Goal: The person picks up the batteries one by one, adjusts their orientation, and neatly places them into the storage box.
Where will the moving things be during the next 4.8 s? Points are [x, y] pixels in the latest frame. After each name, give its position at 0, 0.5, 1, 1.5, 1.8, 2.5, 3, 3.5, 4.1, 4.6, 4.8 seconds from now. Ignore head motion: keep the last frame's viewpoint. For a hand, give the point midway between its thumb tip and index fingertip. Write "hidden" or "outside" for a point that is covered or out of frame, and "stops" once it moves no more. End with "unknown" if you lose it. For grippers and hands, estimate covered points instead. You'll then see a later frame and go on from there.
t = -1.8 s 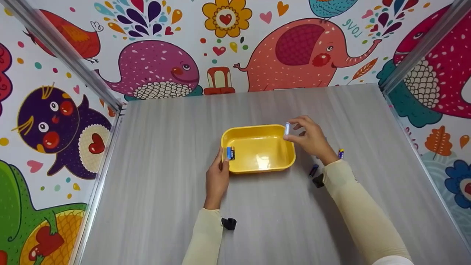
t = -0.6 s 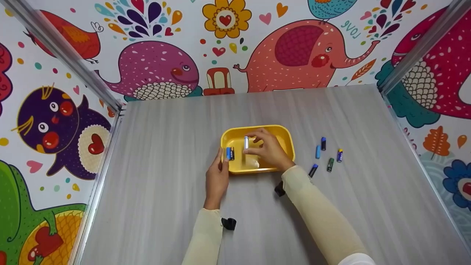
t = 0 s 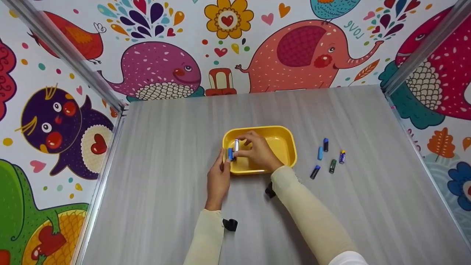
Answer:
right hand: [234, 150] [233, 153] [234, 155] [234, 157] [235, 158] [235, 156] [237, 141] [258, 129] [306, 128] [334, 138] [340, 143]

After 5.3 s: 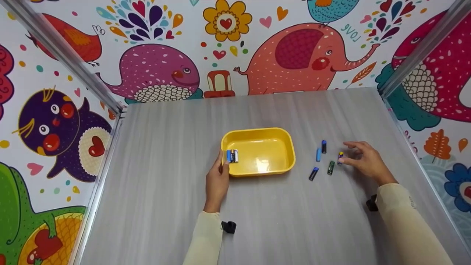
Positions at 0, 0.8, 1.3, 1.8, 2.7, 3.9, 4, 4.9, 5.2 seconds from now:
purple battery with yellow tip: [341, 158] [340, 158] [340, 158] [342, 157] [337, 148] [278, 135] [272, 136] [247, 145] [242, 147]
right hand: [341, 154] [338, 162] [338, 162] [339, 162] [334, 152] [276, 140] [271, 140] [245, 149] [240, 151]

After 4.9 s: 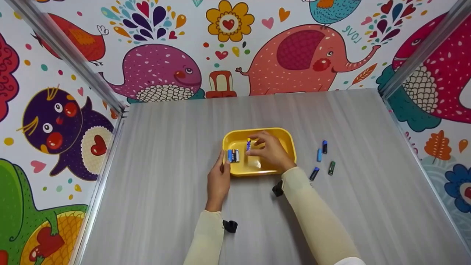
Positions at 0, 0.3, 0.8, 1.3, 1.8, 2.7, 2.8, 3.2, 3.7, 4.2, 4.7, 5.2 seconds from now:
purple battery with yellow tip: [249, 145] [244, 147] [240, 150] [241, 152] [241, 154] stops
right hand: [247, 148] [242, 151] [238, 153] [239, 156] [239, 158] [239, 160] [239, 160] [239, 160] [240, 151] [253, 136] [281, 128] [313, 135]

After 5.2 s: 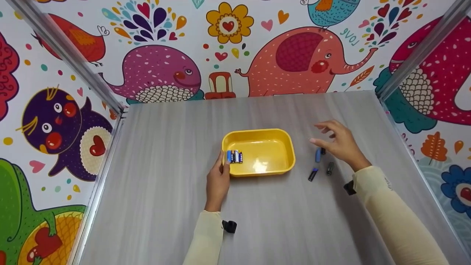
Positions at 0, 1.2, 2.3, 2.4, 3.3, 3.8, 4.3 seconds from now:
black battery with blue tip: [323, 150] [323, 148] [323, 147] [324, 148] [325, 146] [321, 144] [315, 141]
right hand: [311, 136] [323, 152] [322, 151] [322, 152] [324, 151] [320, 148] [313, 146]

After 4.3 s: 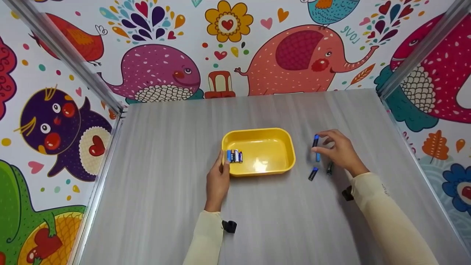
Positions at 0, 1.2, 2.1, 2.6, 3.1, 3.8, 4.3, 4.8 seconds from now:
black battery with blue tip: [316, 141] [285, 138] [260, 142] [250, 145] [245, 148] [244, 151] [243, 153] [243, 155]
right hand: [313, 145] [284, 142] [259, 147] [249, 150] [243, 153] [242, 156] [242, 159] [242, 160]

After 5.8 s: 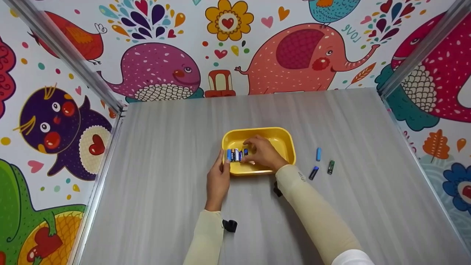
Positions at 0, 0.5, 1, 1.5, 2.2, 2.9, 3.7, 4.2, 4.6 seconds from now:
right hand: [242, 155] [251, 140] [278, 133] [307, 134] [330, 151] [329, 165] [327, 171] stops

